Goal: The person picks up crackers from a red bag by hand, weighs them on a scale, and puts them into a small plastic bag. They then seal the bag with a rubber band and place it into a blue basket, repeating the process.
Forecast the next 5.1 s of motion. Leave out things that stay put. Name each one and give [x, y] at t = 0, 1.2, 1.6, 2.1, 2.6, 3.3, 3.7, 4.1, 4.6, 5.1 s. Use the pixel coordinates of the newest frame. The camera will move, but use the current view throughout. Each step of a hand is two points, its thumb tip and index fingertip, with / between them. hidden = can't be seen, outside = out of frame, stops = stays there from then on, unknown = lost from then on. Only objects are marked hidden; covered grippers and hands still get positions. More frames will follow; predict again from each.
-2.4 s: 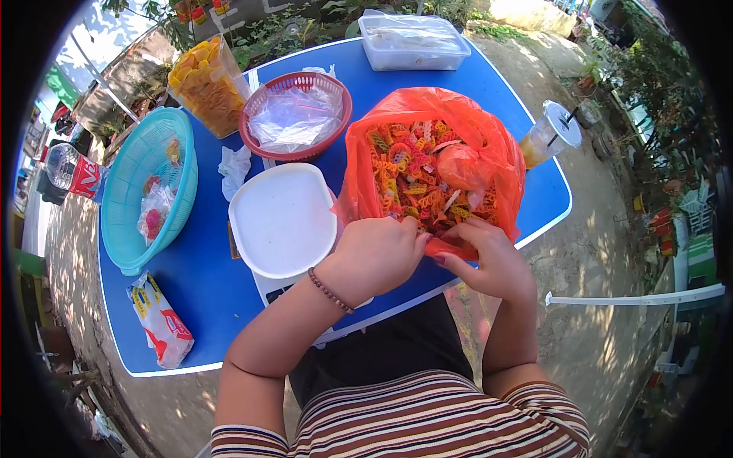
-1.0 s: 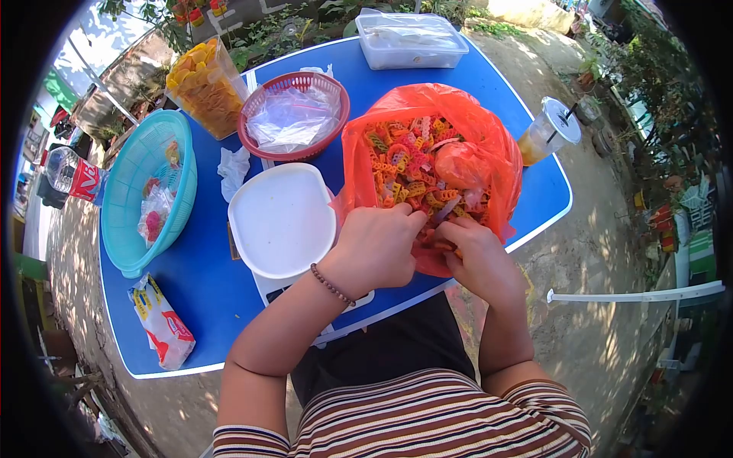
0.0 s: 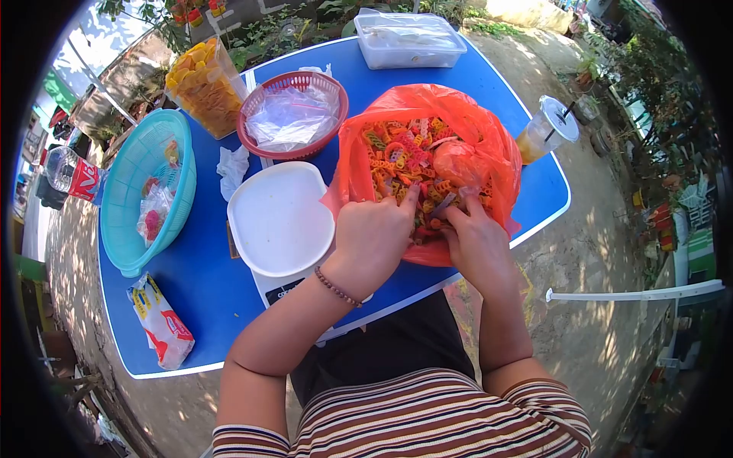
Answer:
green cracker: hidden hidden [423, 203] [415, 207] [407, 211] [282, 211] [268, 210] stops
left hand: [406, 242]/[412, 187] [395, 225]/[395, 199] [418, 211]/[427, 190] [392, 227]/[392, 218] [386, 213]/[395, 199] [263, 215]/[263, 205] [264, 190]/[267, 168] [394, 199]/[393, 189] [399, 238]/[394, 224] [401, 234]/[401, 228]
right hand: [447, 232]/[446, 220] [426, 207]/[430, 202] [438, 206]/[438, 199] [423, 226]/[423, 219] [418, 213]/[412, 206] [294, 217]/[288, 207] [299, 218]/[270, 180] [424, 192]/[416, 180] [427, 233]/[424, 217] [453, 241]/[448, 229]

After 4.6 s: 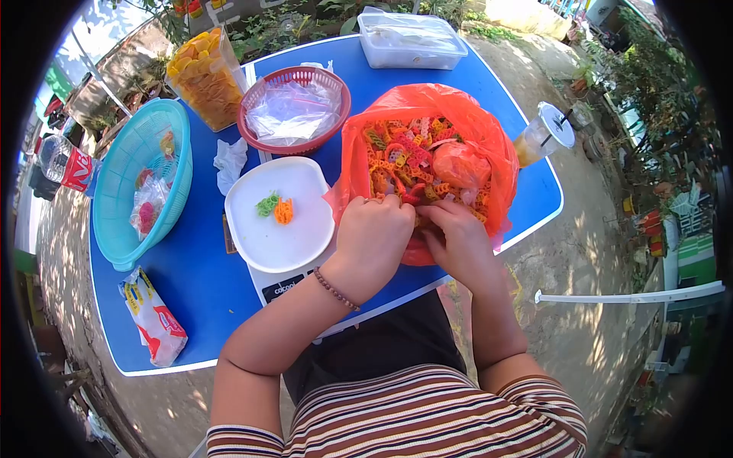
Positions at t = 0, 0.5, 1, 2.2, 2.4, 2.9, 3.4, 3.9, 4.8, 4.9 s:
yellow cracker: hidden hidden hidden hidden [425, 210] [306, 236] hidden hidden [264, 229] [264, 229]
orange cracker: hidden hidden hidden hidden hidden [327, 219] [305, 221] stops
left hand: [398, 236]/[394, 222] [400, 232]/[400, 226] [410, 225]/[410, 212] [427, 235]/[425, 218] [422, 224]/[426, 207] [289, 259]/[291, 254] [268, 216]/[270, 197] [230, 207]/[254, 189] [285, 305]/[275, 304] [286, 308]/[275, 310]
right hand: [426, 232]/[423, 215] [451, 240]/[447, 229] [456, 237]/[454, 228] [446, 241]/[443, 228] [455, 228]/[449, 212] [343, 220]/[335, 211] [308, 166]/[298, 156] [292, 178]/[275, 148] [316, 293]/[291, 291] [312, 294]/[286, 294]

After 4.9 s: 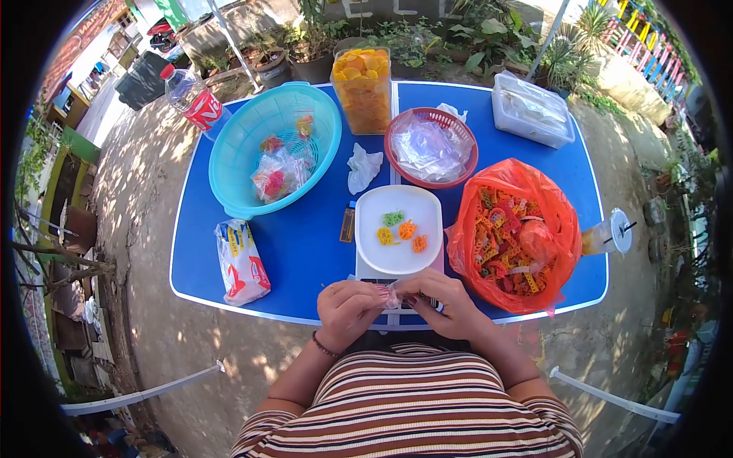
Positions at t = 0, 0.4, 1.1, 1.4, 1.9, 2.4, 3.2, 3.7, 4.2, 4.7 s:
bright orange cracker: [407, 230] [407, 230] [407, 230] [407, 230] [400, 244] [392, 265] hidden hidden hidden hidden
yellow cracker: [385, 236] [385, 236] [385, 236] [385, 236] [385, 236] [385, 236] [385, 236] [384, 236] [399, 248] hidden
small clear plastic bag: [389, 297] [386, 299] [392, 300] [375, 286] [366, 270] [375, 273] [374, 268] [348, 257] [370, 266] [367, 270]
left hand: [386, 301]/[381, 300] [408, 323]/[403, 283] [404, 314]/[399, 283] [393, 294]/[377, 270] [385, 279]/[365, 256] [393, 279]/[379, 257] [394, 278]/[372, 249] [362, 263]/[346, 239] [392, 277]/[366, 250] [390, 278]/[363, 248]
right hand: [413, 299]/[398, 293] [418, 300]/[404, 297] [407, 302]/[405, 291] [414, 258]/[409, 246] [399, 257]/[408, 237] [398, 275]/[401, 263] [411, 250]/[415, 242] [397, 250]/[391, 233] [406, 248]/[405, 246] [403, 238]/[394, 225]

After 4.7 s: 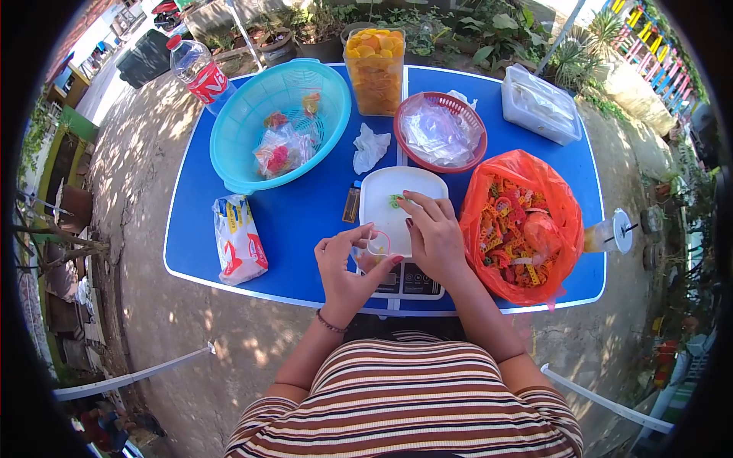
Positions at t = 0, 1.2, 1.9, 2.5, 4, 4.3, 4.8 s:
green cracker: [395, 202] hidden [405, 240] [391, 248] hidden hidden hidden
small clear plastic bag: [372, 251] [368, 241] [373, 246] [387, 254] [417, 267] [416, 275] [417, 279]
left hand: [395, 261]/[370, 228] [383, 256]/[356, 227] [394, 257]/[367, 229] [401, 263]/[386, 235] [405, 260]/[398, 263] [412, 270]/[408, 272] [409, 278]/[407, 281]
right hand: [410, 220]/[402, 206] [397, 246]/[384, 231] [409, 243]/[408, 235] [410, 251]/[401, 239] [435, 259]/[437, 259] [425, 273]/[429, 270] [427, 280]/[433, 278]

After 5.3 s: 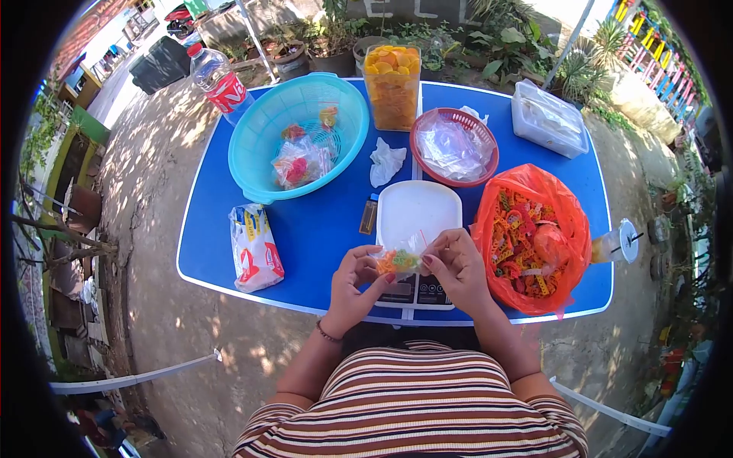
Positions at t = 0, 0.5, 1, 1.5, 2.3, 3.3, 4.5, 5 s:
small clear plastic bag: [400, 260] [289, 171] stops
left hand: [390, 277]/[377, 249] [296, 205]/[283, 183] [377, 229]/[377, 201] [487, 305]/[511, 284] [493, 300]/[495, 294] [516, 279]/[526, 262] [516, 267]/[518, 259] [525, 253]/[535, 245]
right hand: [428, 258]/[432, 245] [313, 202]/[303, 163] [407, 239]/[403, 216] [520, 302]/[523, 294] [552, 245]/[559, 228] [574, 258]/[574, 243] [558, 257]/[560, 244] [550, 262]/[549, 253]

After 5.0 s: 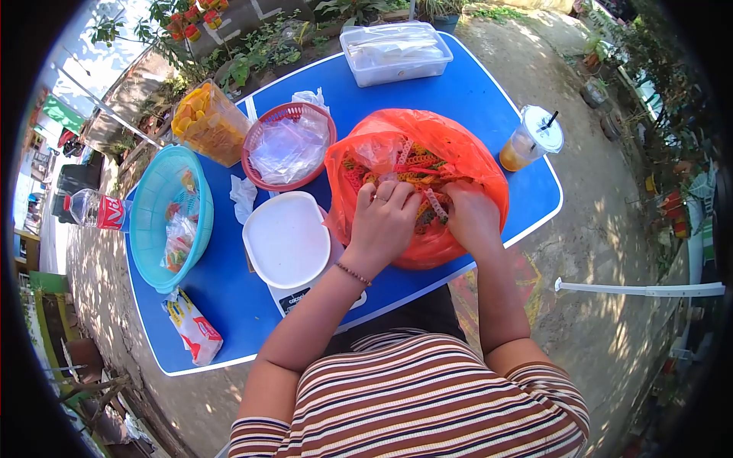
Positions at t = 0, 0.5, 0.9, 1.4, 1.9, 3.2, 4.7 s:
left hand: [408, 211]/[416, 197] [410, 206]/[413, 200] [411, 203]/[412, 198] [421, 242]/[422, 231] [399, 217]/[396, 212] [423, 235]/[422, 224] [313, 246]/[312, 230]
right hand: [452, 201]/[446, 191] [444, 206]/[442, 193] [447, 201]/[444, 184] [453, 198]/[454, 190] [449, 219]/[450, 220] [449, 227]/[455, 220] [364, 226]/[352, 214]

